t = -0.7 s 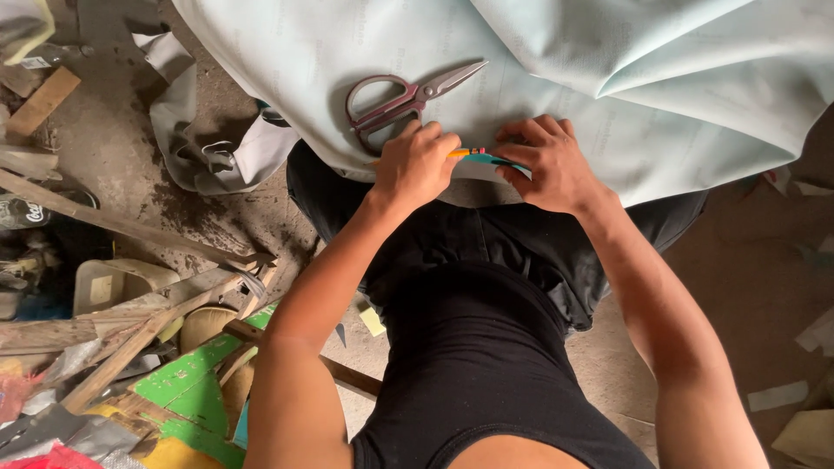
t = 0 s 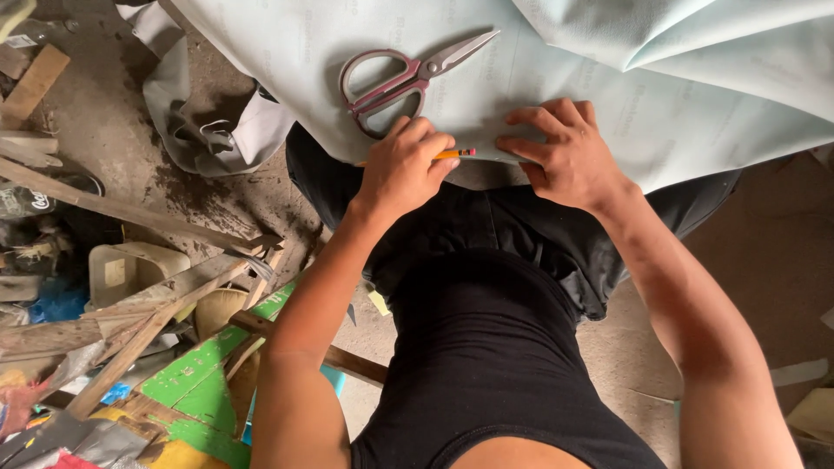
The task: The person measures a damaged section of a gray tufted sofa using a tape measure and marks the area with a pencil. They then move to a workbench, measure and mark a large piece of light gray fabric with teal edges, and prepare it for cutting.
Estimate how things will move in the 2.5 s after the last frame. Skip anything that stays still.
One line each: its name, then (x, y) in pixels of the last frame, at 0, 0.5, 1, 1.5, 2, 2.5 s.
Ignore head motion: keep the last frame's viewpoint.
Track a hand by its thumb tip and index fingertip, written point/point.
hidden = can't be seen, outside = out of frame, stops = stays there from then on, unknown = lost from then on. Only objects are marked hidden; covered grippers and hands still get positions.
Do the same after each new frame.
yellow pencil: (446, 154) (380, 133) (460, 167) (462, 163) (470, 159) (464, 167)
large light gray fabric with teal underside: (521, 63) (524, 66) (524, 62) (528, 50) (533, 42) (532, 42)
left hand: (451, 163)/(449, 147) (377, 104)/(409, 100) (483, 177)/(478, 150) (461, 148)/(479, 142) (457, 145)/(481, 138) (458, 142)/(472, 149)
right hand: (521, 160)/(508, 148) (525, 142)/(501, 140) (520, 149)/(501, 139) (526, 151)/(509, 136) (521, 156)/(508, 136) (525, 159)/(503, 146)

